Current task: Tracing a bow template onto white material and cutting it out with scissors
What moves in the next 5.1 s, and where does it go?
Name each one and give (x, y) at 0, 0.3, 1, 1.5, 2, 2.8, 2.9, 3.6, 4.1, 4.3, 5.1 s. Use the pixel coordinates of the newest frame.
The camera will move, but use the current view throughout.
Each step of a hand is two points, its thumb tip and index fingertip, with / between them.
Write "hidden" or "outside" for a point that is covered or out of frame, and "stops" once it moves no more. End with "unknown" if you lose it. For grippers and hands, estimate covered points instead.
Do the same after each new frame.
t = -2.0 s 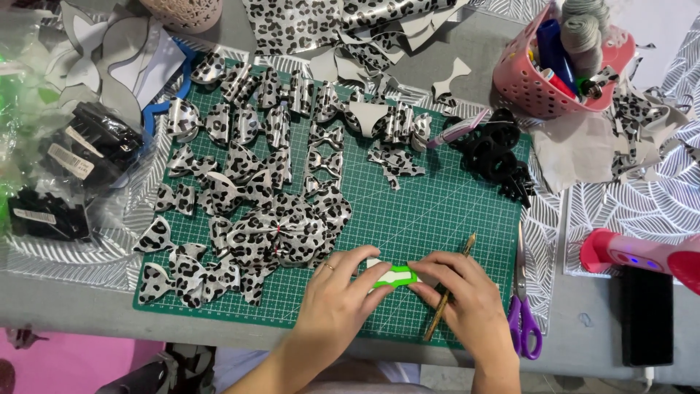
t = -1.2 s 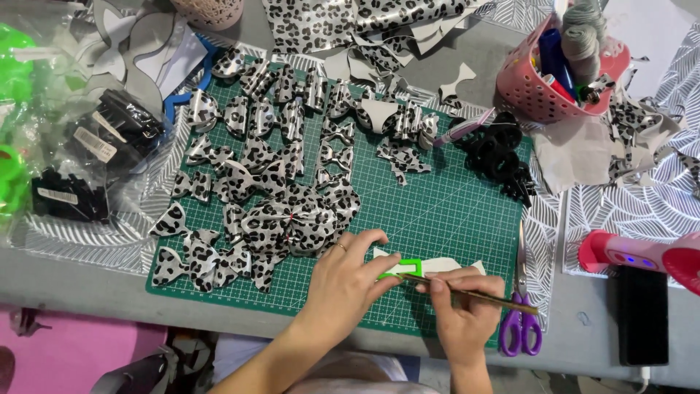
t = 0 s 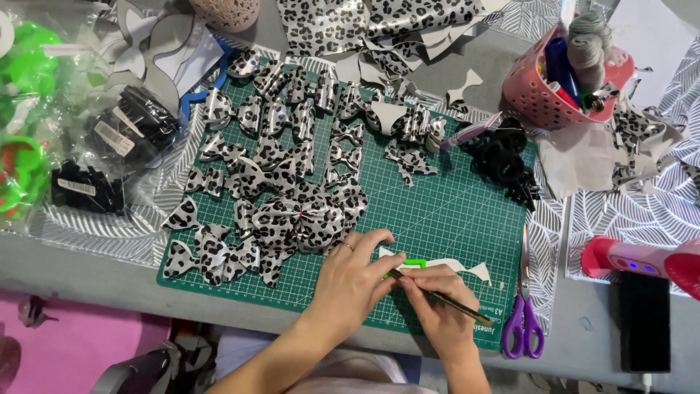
brown pencil: (441, 295) (447, 292) (460, 265) (453, 264) (448, 267) (464, 257) (465, 257) (435, 267) (462, 285) (458, 293) (441, 307)
right hand: (404, 285)/(417, 283) (412, 279)/(424, 279) (428, 260)/(448, 262) (422, 261)/(439, 262) (415, 267)/(429, 266) (430, 259)/(446, 255) (432, 259)/(448, 258) (418, 269)/(428, 267) (427, 276)/(441, 280) (424, 278)/(438, 288) (413, 286)/(422, 293)

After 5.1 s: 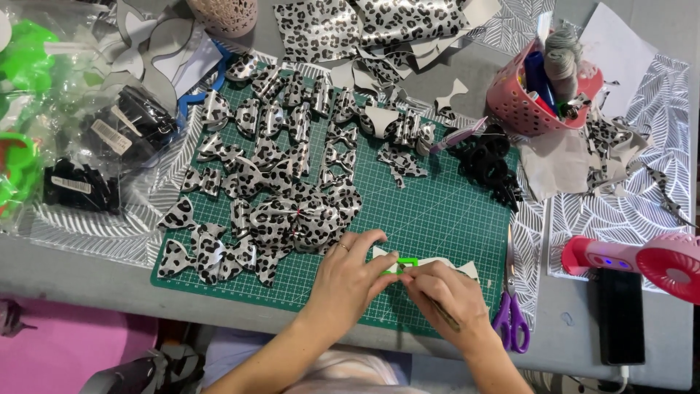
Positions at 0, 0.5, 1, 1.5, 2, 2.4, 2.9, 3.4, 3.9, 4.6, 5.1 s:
green plastic bow template: (398, 266) (398, 266) (398, 267) (419, 229) (422, 218) stops
brown pencil: (433, 302) (437, 291) (483, 276) (480, 216) stops
purple-handled scissors: (509, 294) (509, 294) (509, 294) (509, 294) (509, 294) (511, 297) (529, 331) (508, 331) (513, 371) (461, 360) (459, 375)
white-backed leopard material scrap: (429, 262) (429, 262) (429, 262) (429, 262) (429, 262) (429, 262) (425, 258) (461, 300) (452, 283) (457, 287) (452, 278)
left hand: (394, 276)/(392, 258) (394, 275)/(393, 258) (394, 277)/(392, 257) (415, 235)/(412, 214) (417, 223)/(419, 210) (386, 242)/(387, 239) (379, 258)/(385, 264) (460, 320)/(453, 298) (450, 300)/(444, 301) (458, 312)/(443, 314) (456, 305)/(447, 308)
right hand: (406, 282)/(415, 288) (409, 279)/(421, 277) (444, 269)/(455, 263) (482, 230)/(487, 218) (508, 323)/(524, 304) (501, 336)/(521, 299) (519, 370)/(537, 337) (459, 336)/(472, 327) outside/(472, 368) (437, 393)/(430, 378) outside

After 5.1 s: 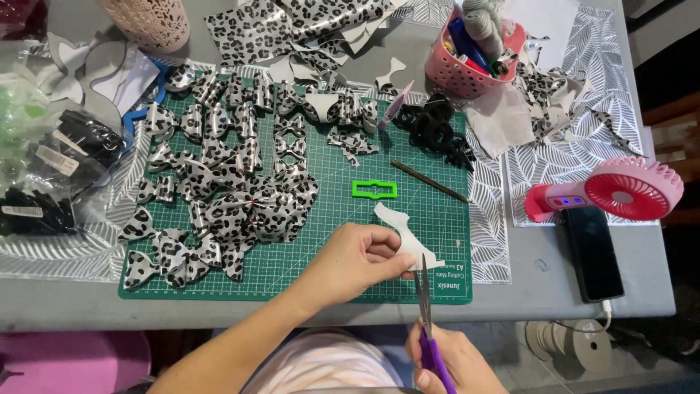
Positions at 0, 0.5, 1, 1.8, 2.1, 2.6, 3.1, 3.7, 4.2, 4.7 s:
white-backed leopard material scrap: (407, 238) (412, 242) (413, 246) (416, 248) stops
left hand: (413, 262)/(407, 267) (414, 277)/(405, 281) (415, 279)/(406, 284) (417, 282)/(408, 285) (419, 281)/(407, 286) (416, 267)/(408, 272) (420, 273)/(411, 276) stops
right hand: (414, 369)/(420, 364) (405, 353)/(409, 351) (405, 354)/(410, 350) (405, 354)/(413, 355) stops

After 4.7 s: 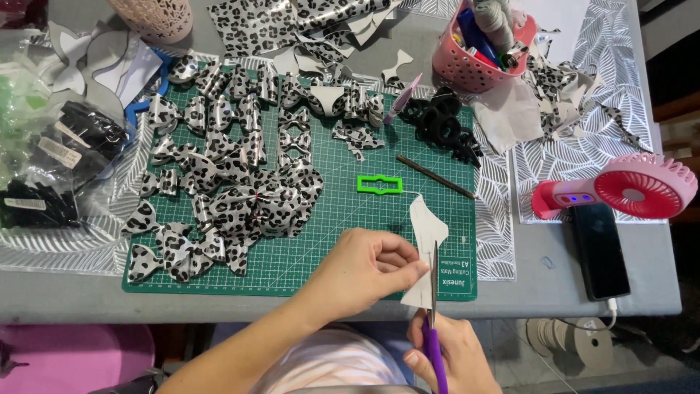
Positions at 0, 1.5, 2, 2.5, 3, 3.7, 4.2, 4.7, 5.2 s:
purple-handled scissors: (431, 317) (432, 315) (433, 316) (432, 313) (435, 301) (435, 299) (439, 299) (467, 255) (481, 247)
white-backed leopard material scrap: (427, 244) (435, 243) (435, 245) (438, 244) (440, 249) (437, 254) (397, 216) stops
small white-backed bow strip: hidden hidden hidden hidden hidden hidden (398, 256) (398, 258) (413, 233)
left hand: (426, 270)/(420, 274) (430, 274)/(424, 278) (430, 274)/(423, 279) (431, 271)/(427, 271) (424, 270)/(420, 273) (420, 267)/(411, 270) (418, 262)/(412, 265) (414, 268)/(415, 229) (410, 257)/(408, 256)
right hand: (407, 352)/(420, 351) (406, 346)/(419, 347) (406, 344)/(422, 351) (406, 342)/(421, 348) (419, 344)/(425, 337) (426, 342)/(442, 339) (423, 335)/(444, 338) (419, 277)/(452, 281) (425, 259)/(455, 263)

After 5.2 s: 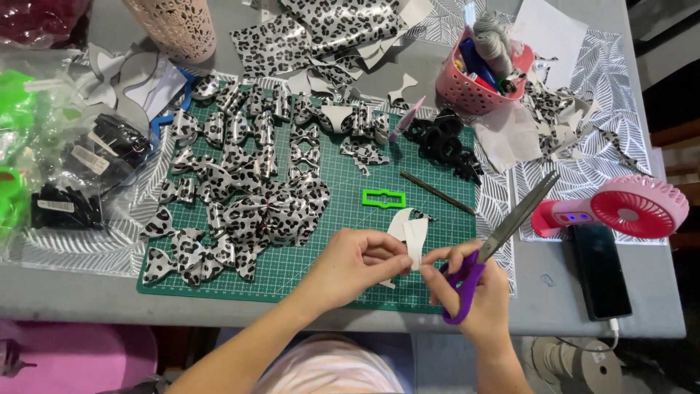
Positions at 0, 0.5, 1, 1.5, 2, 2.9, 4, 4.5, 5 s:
purple-handled scissors: (480, 257) (429, 318) (426, 313) (425, 312) (427, 314) stops
small white-backed bow strip: (415, 242) (412, 240) (422, 248) (422, 248) (423, 249) (422, 255) (423, 266) (426, 277) (426, 278)
left hand: (411, 264)/(410, 264) (408, 255)/(406, 258) (416, 269)/(412, 271) (416, 268)/(411, 272) (419, 271)/(414, 273) (417, 260)/(414, 266) (420, 256)/(415, 259) (426, 266)/(420, 272) (423, 266)/(419, 269)
right hand: (427, 267)/(455, 272) (414, 359)/(419, 349) (407, 346)/(412, 337) (406, 345)/(414, 338) (406, 344)/(417, 345) (405, 348)/(419, 350) (405, 346)/(420, 349) (407, 345)/(423, 345) (404, 340)/(422, 349)

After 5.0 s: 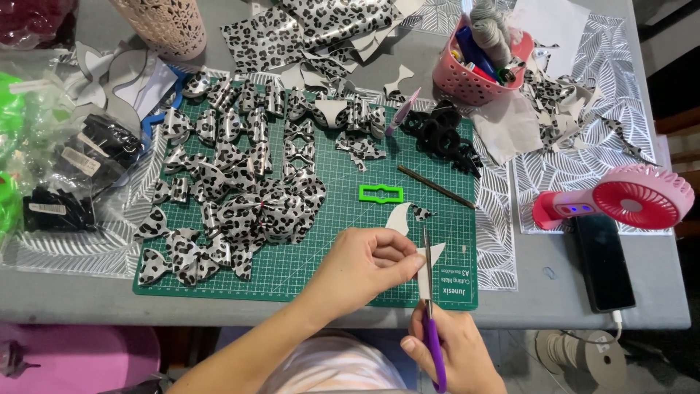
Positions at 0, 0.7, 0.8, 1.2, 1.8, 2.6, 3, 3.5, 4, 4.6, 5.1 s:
purple-handled scissors: (430, 310) (431, 308) (438, 303) (479, 263) (437, 223) (573, 198) (486, 241) (500, 238) (446, 328) (437, 301) (438, 300)
white-backed leopard material scrap: (397, 220) (397, 220) (397, 220) (397, 220) (397, 220) (427, 232) (441, 242) (438, 245) (428, 232) (431, 256) (430, 257)
left hand: (420, 262)/(417, 265) (426, 265)/(419, 270) (421, 260)/(418, 265) (348, 146)/(356, 166) (379, 220)/(375, 213) (423, 235)/(421, 209) (424, 260)/(433, 194) (426, 246)/(426, 234) (429, 233)/(429, 237) (438, 259)/(430, 264) (440, 261)/(430, 264)
right hand: (403, 336)/(421, 344) (405, 330)/(425, 342) (414, 328)/(429, 339) (444, 273)/(464, 273) (421, 246)/(439, 241) (514, 210)/(536, 212) (443, 249)/(457, 251) (445, 241)/(475, 251) (430, 369)/(426, 351) (415, 333)/(420, 325) (417, 334)/(423, 325)

